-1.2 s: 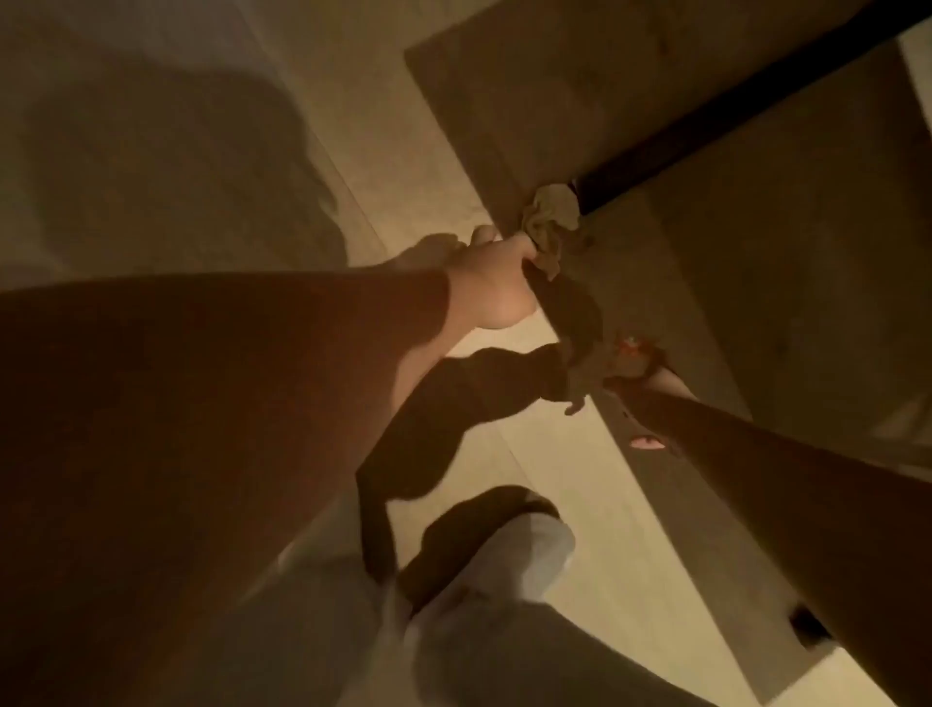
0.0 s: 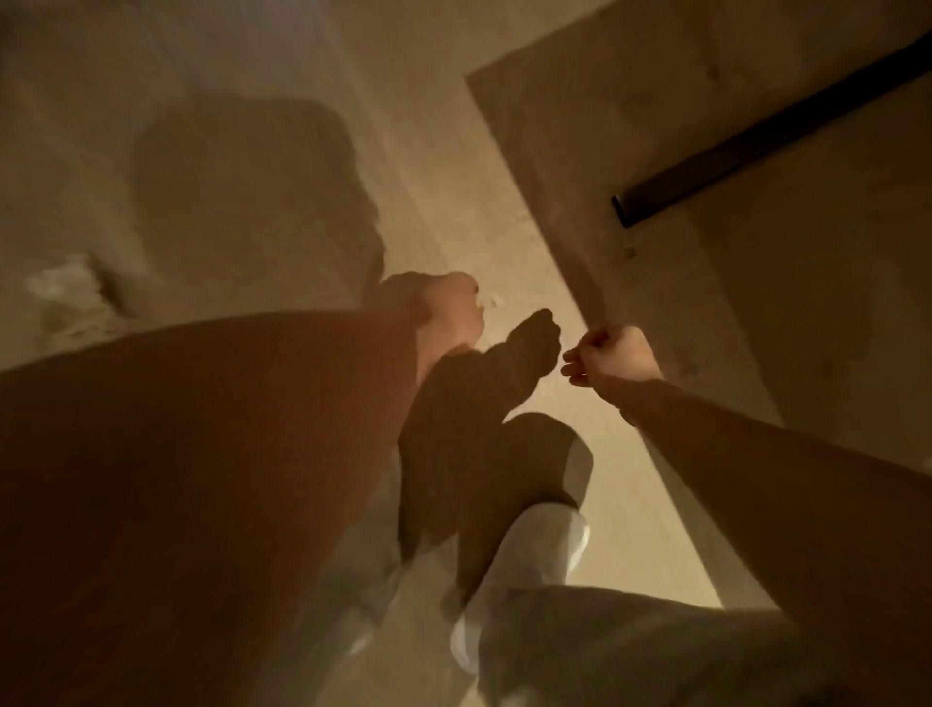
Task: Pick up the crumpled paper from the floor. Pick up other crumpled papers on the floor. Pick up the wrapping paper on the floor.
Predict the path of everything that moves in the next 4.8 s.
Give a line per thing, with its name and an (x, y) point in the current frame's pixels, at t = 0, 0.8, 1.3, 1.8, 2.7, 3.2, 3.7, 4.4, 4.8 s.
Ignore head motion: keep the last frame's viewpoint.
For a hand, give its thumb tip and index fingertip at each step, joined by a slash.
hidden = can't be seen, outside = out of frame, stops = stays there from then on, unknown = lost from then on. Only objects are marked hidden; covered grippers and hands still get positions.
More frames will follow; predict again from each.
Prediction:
small red wrapper: (594, 341) outside hidden hidden hidden hidden hidden hidden hidden
crumpled beige paper: (73, 302) (73, 302) (73, 302) (73, 302) (44, 315) outside hidden outside outside
left hand: (481, 307)/(468, 304) outside outside outside outside outside unknown
right hand: (591, 353)/(577, 354) outside outside outside/(55, 303) (46, 335)/(73, 338) outside unknown

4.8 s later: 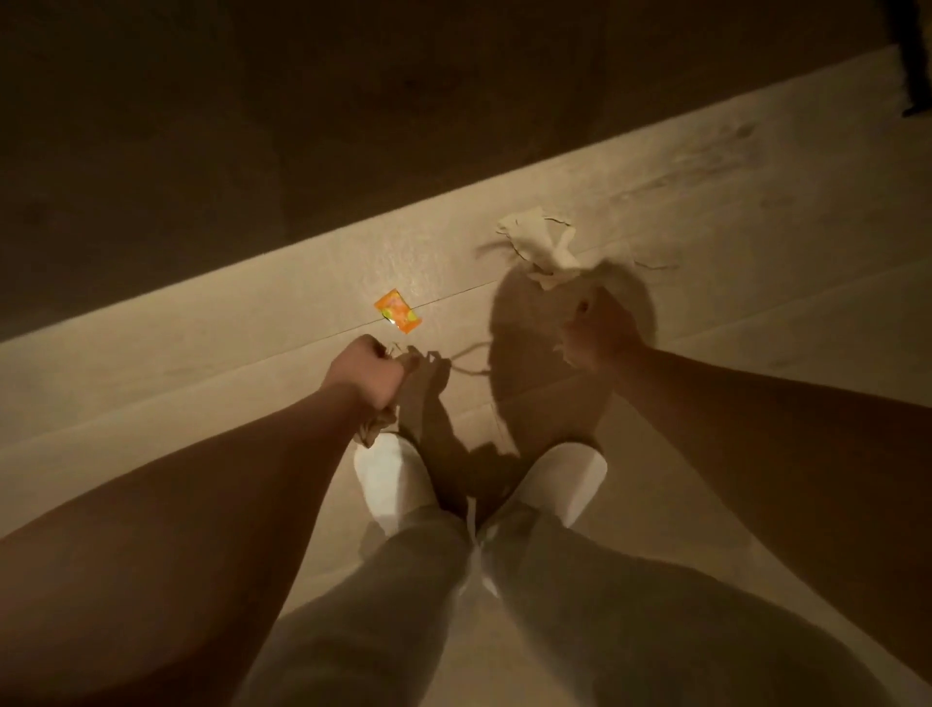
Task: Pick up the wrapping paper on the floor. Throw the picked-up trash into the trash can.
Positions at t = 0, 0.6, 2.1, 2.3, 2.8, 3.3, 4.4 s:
crumpled beige paper: (382, 411) (389, 305) hidden hidden hidden hidden hidden
left hand: (412, 352)/(388, 364) (414, 311)/(381, 302) unknown
right hand: (570, 322)/(580, 316) (512, 270)/(549, 238) unknown

